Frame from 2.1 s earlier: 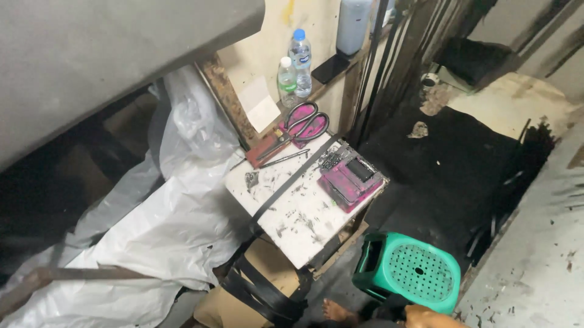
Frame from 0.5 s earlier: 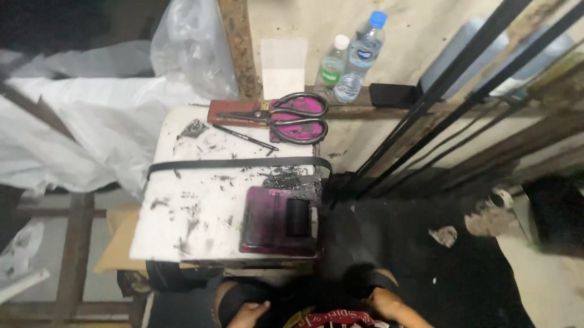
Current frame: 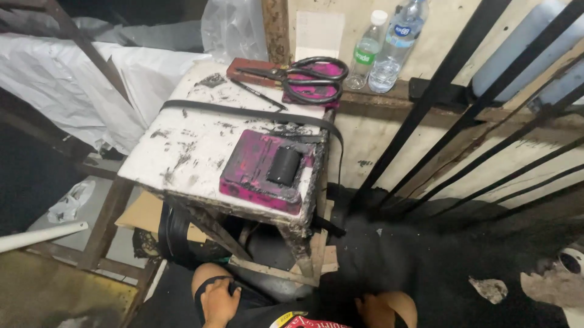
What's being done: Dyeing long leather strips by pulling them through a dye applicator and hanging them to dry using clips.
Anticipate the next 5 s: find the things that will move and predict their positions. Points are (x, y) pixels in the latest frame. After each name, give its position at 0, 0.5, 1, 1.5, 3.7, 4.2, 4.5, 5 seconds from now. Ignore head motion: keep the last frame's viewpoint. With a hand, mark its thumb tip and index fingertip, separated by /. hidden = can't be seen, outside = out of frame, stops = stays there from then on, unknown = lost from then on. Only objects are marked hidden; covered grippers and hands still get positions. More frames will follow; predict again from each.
long black leather strip: hidden hidden hidden (170, 220) (213, 286) (218, 283) (211, 289) (291, 294)
left hand: (239, 286)/(232, 282) (195, 248)/(192, 244) (170, 238)/(163, 237) (168, 246)/(166, 244) (92, 262)/(95, 260) (90, 259)/(87, 261) (68, 269)/(69, 268) (183, 276)/(184, 261)
right hand: (357, 300)/(364, 304) (352, 309)/(360, 311) (346, 311)/(356, 316) (345, 307)/(355, 308) unknown

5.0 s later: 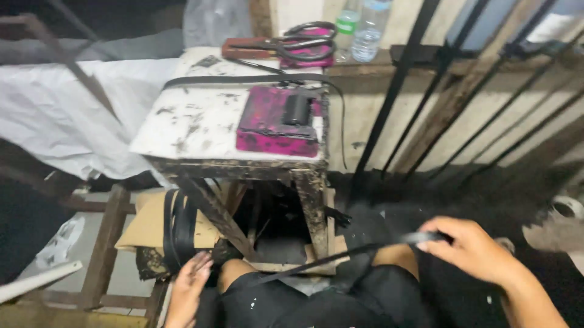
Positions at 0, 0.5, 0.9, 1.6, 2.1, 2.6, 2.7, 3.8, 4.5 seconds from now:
long black leather strip: (319, 262) (350, 203) (336, 193) (339, 196) (294, 209) (151, 144) (136, 125) (141, 56) (81, 61)
left hand: (203, 271)/(201, 258) (329, 217)/(335, 201) (309, 208)/(312, 194) (304, 227)/(314, 210) (272, 221)/(282, 208) (110, 158)/(112, 147) (99, 141)/(96, 133) (116, 77)/(110, 70) (51, 85)/(41, 71)
right hand: (424, 247)/(418, 240) (392, 218)/(376, 191) (428, 186)/(421, 178) (415, 188)/(416, 175) (371, 199)/(347, 175) (374, 123)/(373, 121) (366, 120)/(363, 117) (297, 102)/(299, 98) (294, 104)/(284, 93)

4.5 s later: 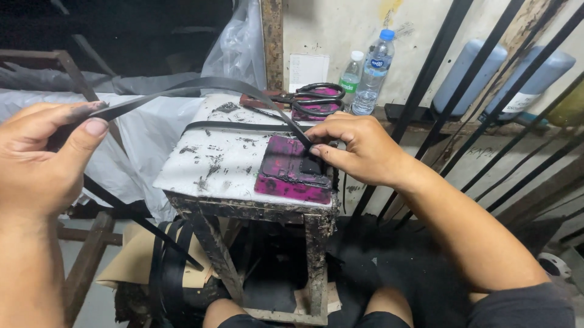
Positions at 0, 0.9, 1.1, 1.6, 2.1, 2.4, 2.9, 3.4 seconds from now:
long black leather strip: (137, 101) (140, 142) (168, 158) (174, 152) (178, 148) (183, 147) (189, 146) (194, 149)
left hand: (101, 118)/(94, 105) (114, 151)/(117, 139) (147, 153)/(150, 139) (274, 153)/(279, 141) (288, 150)/(290, 144) (293, 151)/(295, 144) (294, 152)/(296, 144) (298, 154)/(296, 148)
right hand: (313, 150)/(303, 140) (311, 154)/(301, 149) (311, 154)/(302, 150) (314, 150)/(306, 149) (328, 150)/(321, 148) (342, 151)/(335, 149) (372, 154)/(371, 154) (412, 161)/(411, 163)

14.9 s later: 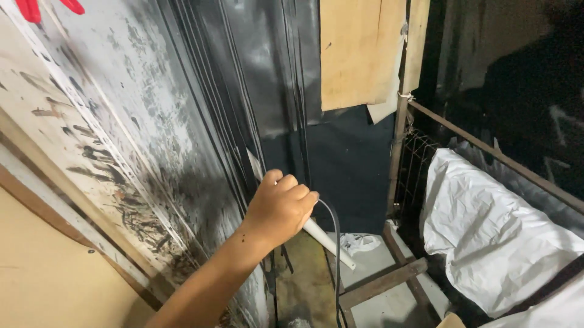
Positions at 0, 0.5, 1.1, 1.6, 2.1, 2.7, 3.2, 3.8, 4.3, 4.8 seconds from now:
long black leather strip: (338, 255) (345, 254) (345, 187) (366, 141) (388, 131) (386, 106) (368, 92) (356, 54) (340, 63) (333, 68)
left hand: (310, 194)/(304, 204) (306, 142)/(298, 160) (308, 79)/(306, 108) (348, 39)/(347, 64) (350, 29)/(343, 50) outside outside outside outside outside

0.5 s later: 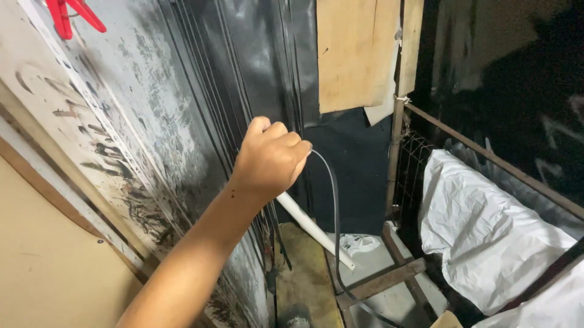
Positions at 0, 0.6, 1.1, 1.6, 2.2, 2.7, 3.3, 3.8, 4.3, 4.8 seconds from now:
long black leather strip: (338, 246) (338, 184) (360, 142) (382, 133) (381, 109) (364, 96) (353, 60) (339, 68) (332, 73) (335, 64)
left hand: (302, 141)/(295, 158) (304, 83)/(303, 109) (343, 46)/(342, 69) (345, 36)/(339, 56) outside outside outside outside outside outside

